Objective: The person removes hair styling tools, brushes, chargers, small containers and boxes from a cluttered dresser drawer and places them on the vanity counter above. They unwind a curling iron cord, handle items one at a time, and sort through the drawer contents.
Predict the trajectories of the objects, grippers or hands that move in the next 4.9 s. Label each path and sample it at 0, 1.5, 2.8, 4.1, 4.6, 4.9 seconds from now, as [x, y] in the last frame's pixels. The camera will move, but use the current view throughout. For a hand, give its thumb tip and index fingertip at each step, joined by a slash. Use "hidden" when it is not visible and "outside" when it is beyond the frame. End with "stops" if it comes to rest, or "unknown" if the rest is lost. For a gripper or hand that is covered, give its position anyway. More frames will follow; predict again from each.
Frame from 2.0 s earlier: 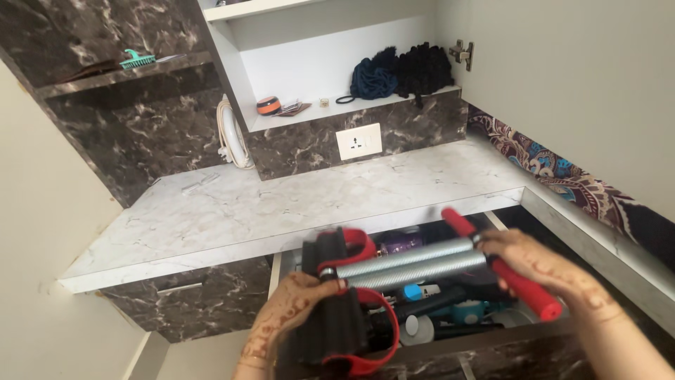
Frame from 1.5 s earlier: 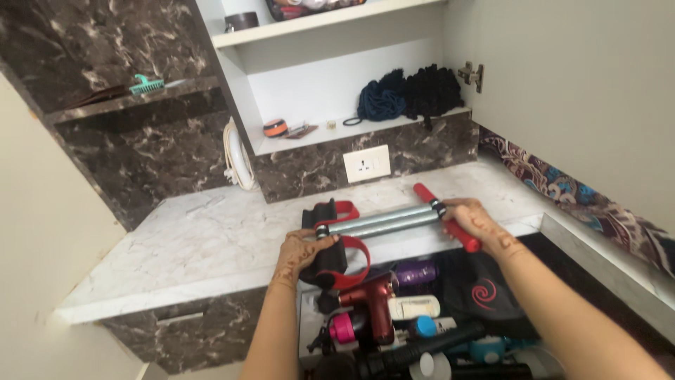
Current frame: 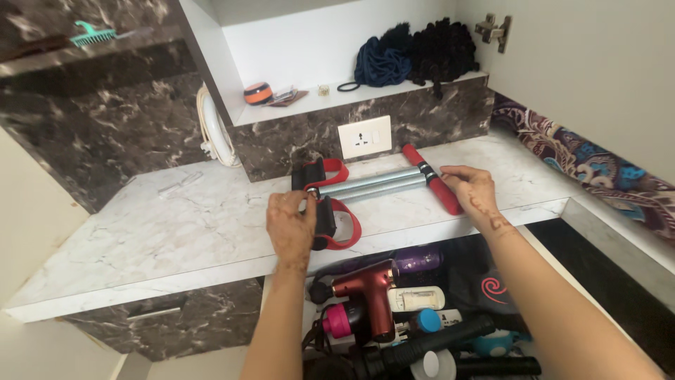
red massage gun: [369, 288] [377, 286] [396, 175] [380, 154] stops
left hand: [313, 195]/[309, 198] [388, 296]/[381, 312] [343, 207]/[329, 183] [337, 177]/[338, 157] [364, 202]/[359, 185] [391, 275]/[390, 272]
right hand: [444, 179]/[442, 171] [390, 289]/[386, 298] [425, 184]/[420, 178] [401, 172]/[412, 156] [411, 198]/[404, 186] [416, 261]/[406, 259]

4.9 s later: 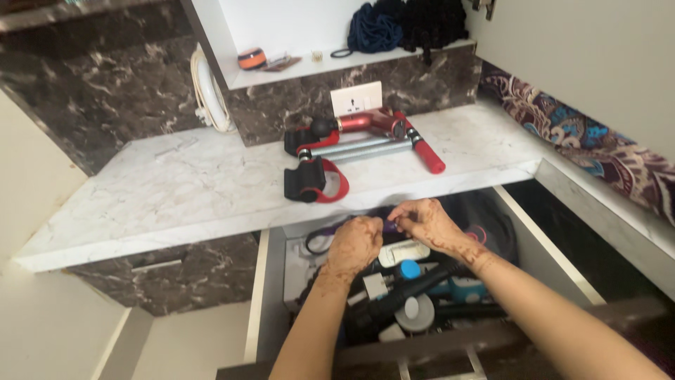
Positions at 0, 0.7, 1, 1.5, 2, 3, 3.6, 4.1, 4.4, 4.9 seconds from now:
small white plastic cover: [405, 251] [408, 249] [406, 249] [404, 247] [378, 174] [369, 163] [360, 162] stops
left hand: [378, 234]/[377, 231] [387, 262]/[396, 244] [387, 263]/[396, 247] [394, 247]/[394, 242] [363, 179]/[366, 176] [357, 176]/[354, 155] [374, 257]/[375, 253] [374, 256]/[369, 245] [374, 257]/[371, 243] [385, 268]/[376, 247]
right hand: [401, 221]/[392, 220] [424, 254]/[417, 240] [420, 258]/[418, 243] [414, 251]/[412, 241] [394, 182]/[386, 177] [386, 173]/[380, 157] [411, 221]/[404, 217] [432, 239]/[428, 239] [431, 243]/[426, 243] [421, 248]/[417, 241]

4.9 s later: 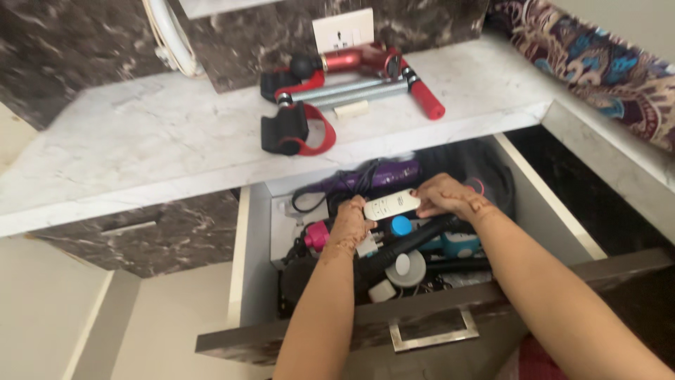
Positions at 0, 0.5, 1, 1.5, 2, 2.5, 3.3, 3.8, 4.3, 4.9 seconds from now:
white remote control: [391, 204] [391, 154] [381, 120] [375, 113] stops
small jar with blue lid: [401, 227] [401, 227] [401, 227] [401, 227] [401, 227] [401, 227] [398, 225] [403, 185] [462, 89] [445, 84]
left hand: [377, 224]/[367, 203] [367, 176]/[357, 150] [362, 140]/[354, 123] [362, 132]/[356, 133] [365, 133]/[349, 113] [387, 224]/[388, 204] [389, 240]/[388, 220] [409, 210]/[393, 195] [455, 115]/[447, 84] [442, 108]/[434, 87]
right hand: [414, 203]/[410, 196] [419, 146]/[412, 149] [401, 123]/[408, 113] [400, 117]/[397, 111] [399, 112]/[395, 101] [400, 189]/[393, 188] [398, 236]/[402, 219] [401, 194]/[405, 172] [450, 106]/[458, 89] [438, 100]/[446, 88]

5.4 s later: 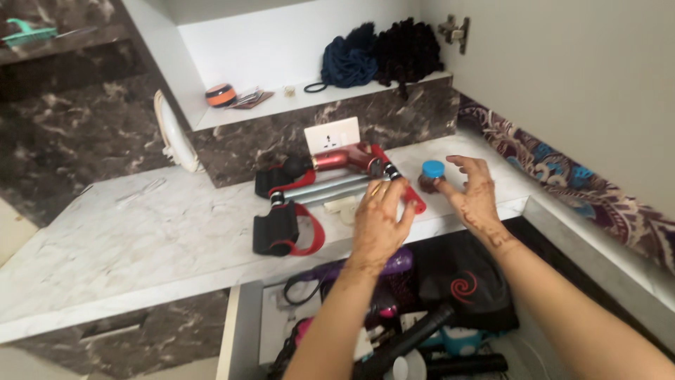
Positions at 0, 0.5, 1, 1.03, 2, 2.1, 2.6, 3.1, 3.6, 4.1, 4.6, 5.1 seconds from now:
purple hair straightener with cord: [343, 269] [343, 269] [355, 268] [356, 268] [356, 272] [352, 269] [346, 298] [235, 221] [203, 205] [205, 211] [212, 208] [197, 203]
left hand: [410, 205]/[405, 186] [335, 303]/[337, 293] [318, 281]/[311, 260] [318, 283]/[312, 263] [314, 299]/[311, 269] [313, 292]/[308, 264] [305, 322]/[301, 282] [201, 245]/[193, 220] [174, 231]/[162, 210] [180, 238]/[168, 216] [183, 234]/[165, 213] [183, 233]/[171, 218]
right hand: [436, 184]/[447, 160] [386, 274]/[382, 267] [404, 267]/[403, 228] [404, 268]/[404, 231] [398, 268]/[408, 229] [398, 262]/[410, 230] [410, 271]/[404, 260] [313, 194]/[311, 185] [268, 182]/[267, 171] [256, 184]/[260, 171] [237, 230]/[243, 220] [237, 177]/[228, 175]

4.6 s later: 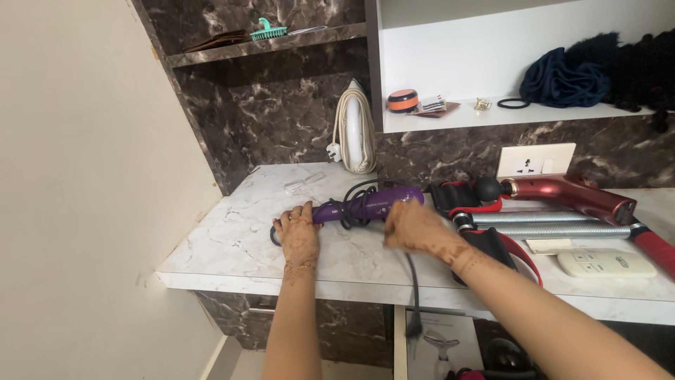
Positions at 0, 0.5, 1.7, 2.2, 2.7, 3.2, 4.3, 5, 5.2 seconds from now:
black pouch with red swirl: outside outside outside outside outside outside outside [667, 185] outside
left hand: [319, 226]/[309, 202] [319, 226]/[312, 209] [514, 354]/[507, 346] [600, 359]/[571, 332] [639, 378]/[627, 362] outside [626, 142]/[623, 131] [577, 185]/[573, 166] [632, 191]/[621, 147]
right hand: [386, 239]/[391, 230] [397, 185]/[385, 180] [601, 349]/[586, 342] [657, 338]/outside [667, 378]/outside outside outside [658, 195]/outside [662, 193]/outside

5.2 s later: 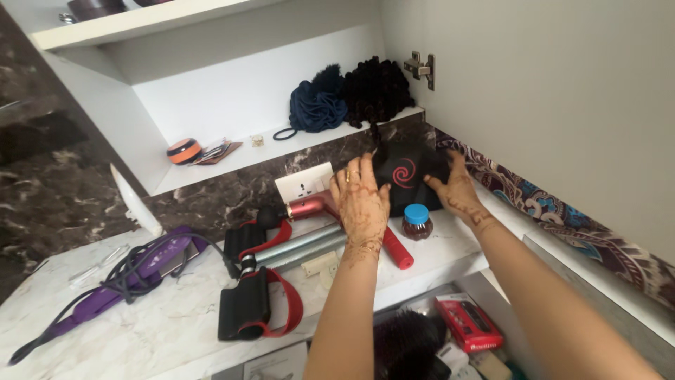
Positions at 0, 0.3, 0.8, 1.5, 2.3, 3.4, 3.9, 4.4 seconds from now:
long black flashlight: outside outside outside outside [377, 357] [319, 183] [316, 183] [306, 186]
left hand: [388, 186]/[368, 154] [382, 228]/[377, 204] [352, 361]/[351, 353] outside outside/[311, 350] [252, 190]/[247, 189] [267, 193]/[241, 187] [269, 189]/[258, 168]
right hand: [424, 176]/[449, 146] [437, 175]/[448, 150] [402, 311]/[393, 310] [446, 369]/[426, 347] [455, 321]/[441, 304] [372, 169]/[382, 152] [374, 180]/[375, 158] [347, 153]/[334, 144]

